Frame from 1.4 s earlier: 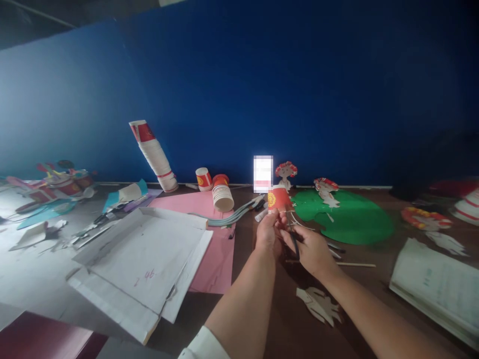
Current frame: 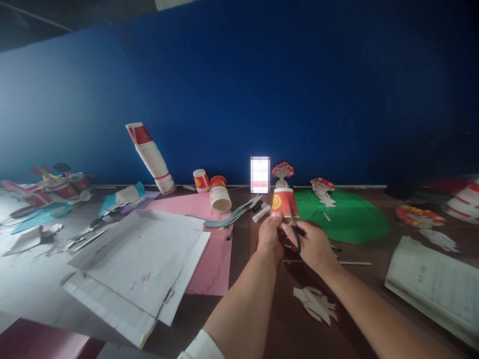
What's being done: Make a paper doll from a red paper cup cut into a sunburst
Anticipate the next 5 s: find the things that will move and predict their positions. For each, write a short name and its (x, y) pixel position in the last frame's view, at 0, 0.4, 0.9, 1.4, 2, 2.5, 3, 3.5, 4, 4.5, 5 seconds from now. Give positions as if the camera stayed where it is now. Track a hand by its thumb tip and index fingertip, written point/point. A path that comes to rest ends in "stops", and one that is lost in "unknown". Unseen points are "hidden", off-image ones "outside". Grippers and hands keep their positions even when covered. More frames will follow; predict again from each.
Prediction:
left hand: (283, 211)/(281, 220) (282, 211)/(281, 220) (283, 211)/(282, 218) (282, 211)/(280, 219) (285, 211)/(281, 220) (285, 211)/(282, 220) (280, 209)/(284, 220) (281, 209)/(280, 218) (282, 210)/(280, 218) (276, 208)/(274, 214) (274, 209)/(272, 213)

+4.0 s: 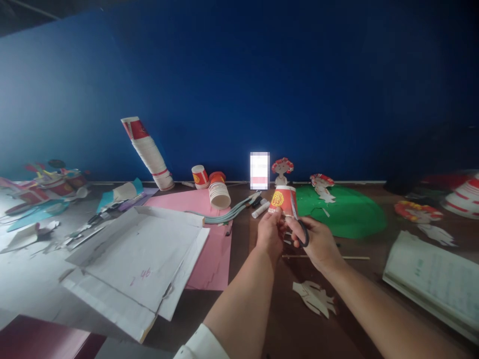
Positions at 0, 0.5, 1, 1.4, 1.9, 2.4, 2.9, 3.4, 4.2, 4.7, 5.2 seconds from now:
red paper cup with yellow emblem: (284, 201) (281, 198) (278, 196) (272, 194) (276, 195) (275, 196) (278, 196) (280, 197) (284, 196) (283, 200) (282, 201)
black-handled scissors: (300, 226) (301, 224) (293, 228) (290, 235) (290, 235) (290, 234) (290, 233) (291, 230) stops
left hand: (282, 205)/(280, 214) (276, 204)/(274, 209) (274, 205)/(272, 208) (269, 205)/(267, 205) (272, 205)/(274, 209) (273, 204)/(273, 208) (275, 203)/(276, 214) (276, 204)/(277, 216) (282, 205)/(283, 210) stops
right hand: (285, 217)/(290, 231) (286, 217)/(292, 229) (279, 227)/(279, 224) (277, 234)/(276, 231) (278, 232)/(276, 229) (278, 230)/(279, 233) (277, 228)/(278, 231) (278, 225)/(281, 233) (279, 221)/(282, 227) stops

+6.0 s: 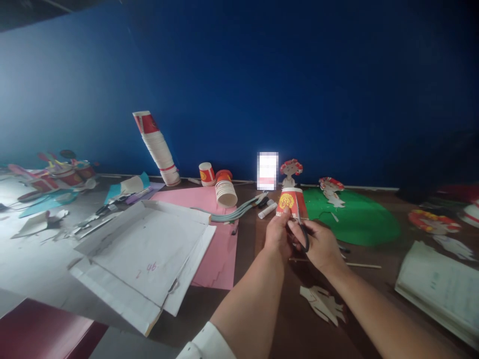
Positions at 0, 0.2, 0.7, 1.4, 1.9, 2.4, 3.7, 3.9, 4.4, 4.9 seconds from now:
black-handled scissors: (302, 229) (304, 230) (307, 230) (309, 230) (310, 229) (297, 239) (298, 237) (297, 237) (300, 230) (303, 230)
left hand: (289, 205)/(292, 218) (289, 205)/(293, 220) (291, 206)/(293, 217) (282, 205)/(282, 212) (286, 206)/(284, 212) (277, 203)/(277, 212) (278, 206)/(281, 210) (279, 204)/(282, 211) (285, 204)/(284, 216) (291, 206)/(289, 214)
right hand: (288, 223)/(289, 231) (288, 222)/(291, 233) (290, 222)/(297, 236) (293, 220)/(298, 233) (294, 220)/(298, 230) (283, 237)/(282, 233) (285, 231)/(286, 238) (285, 232)/(284, 233) (288, 227)/(288, 233) (290, 222)/(292, 232)

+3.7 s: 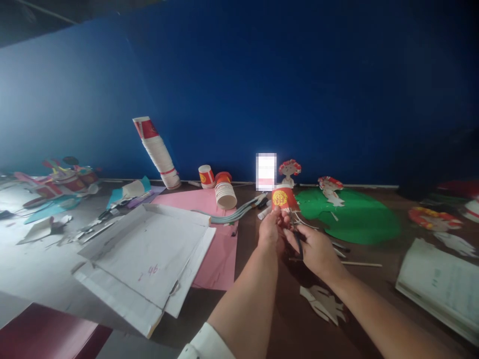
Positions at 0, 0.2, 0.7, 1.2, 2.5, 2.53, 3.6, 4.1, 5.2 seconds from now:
red paper cup with yellow emblem: (284, 199) (285, 199) (289, 200) (292, 202) (295, 204) (294, 204) (291, 202) (290, 201) (275, 196)
black-handled scissors: (297, 237) (296, 237) (300, 230) (303, 230) (311, 230) (310, 230) (313, 228) stops
left hand: (277, 206)/(280, 210) (278, 205)/(280, 211) (283, 205)/(283, 216) (289, 207)/(288, 214) (293, 208)/(289, 215) (293, 208)/(289, 215) (293, 207)/(289, 211) (293, 207)/(288, 214) (272, 201)/(269, 203)
right hand: (284, 231)/(286, 238) (284, 232)/(283, 233) (286, 227)/(288, 233) (289, 222)/(291, 232) (293, 221)/(297, 232) (293, 221)/(297, 233) (298, 218)/(304, 236) (297, 218)/(303, 235) (301, 229)/(306, 224)

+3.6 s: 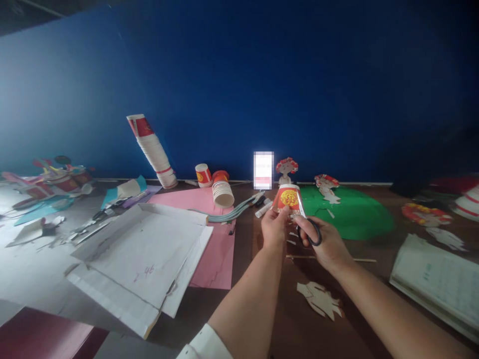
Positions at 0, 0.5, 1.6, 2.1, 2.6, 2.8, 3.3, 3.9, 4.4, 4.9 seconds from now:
red paper cup with yellow emblem: (288, 199) (287, 199) (272, 194) (277, 197) (277, 196) (279, 195) (282, 195) (285, 198) (301, 203) (301, 204)
black-handled scissors: (309, 224) (311, 225) (312, 223) (314, 222) (314, 223) (315, 223) (315, 221) (318, 246) stops
left hand: (290, 205)/(286, 209) (290, 204)/(286, 211) (269, 199)/(266, 201) (272, 202)/(269, 204) (278, 200)/(273, 200) (280, 201)/(275, 201) (288, 204)/(284, 206) (288, 211)/(291, 208) (309, 223)/(309, 225) (312, 212)/(304, 205)
right hand: (295, 215)/(301, 233) (294, 215)/(300, 233) (298, 227)/(302, 221) (304, 225)/(311, 220) (313, 227)/(310, 226) (314, 227)/(311, 227) (309, 223)/(300, 211) (303, 218)/(299, 210) (308, 208)/(304, 199) (309, 210)/(316, 190)

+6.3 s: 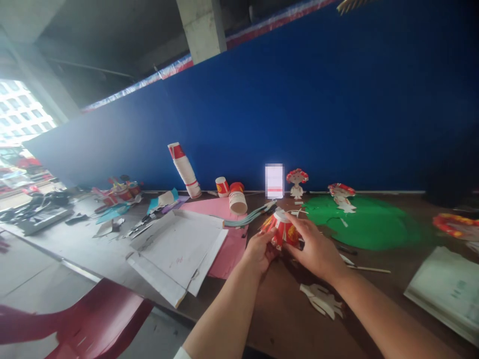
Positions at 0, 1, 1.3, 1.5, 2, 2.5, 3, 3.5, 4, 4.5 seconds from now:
red paper cup with yellow emblem: (282, 228) (264, 243) (264, 244) (264, 242) (269, 238) (280, 226) stops
left hand: (276, 228)/(277, 227) (254, 239)/(252, 238) (247, 245)/(242, 239) (250, 237)/(246, 228) (259, 232)/(257, 224) (260, 221)/(263, 218) (259, 224)/(263, 223) (260, 223)/(264, 221) (263, 225)/(265, 222) (264, 227)/(266, 223)
right hand: (288, 241)/(286, 213) (273, 251)/(264, 231) (271, 254)/(268, 227) (272, 253)/(270, 226) (287, 243)/(284, 222) (299, 218)/(287, 227) (290, 227)/(287, 224) (302, 217)/(284, 227) (294, 236)/(281, 223) (293, 223)/(287, 233)

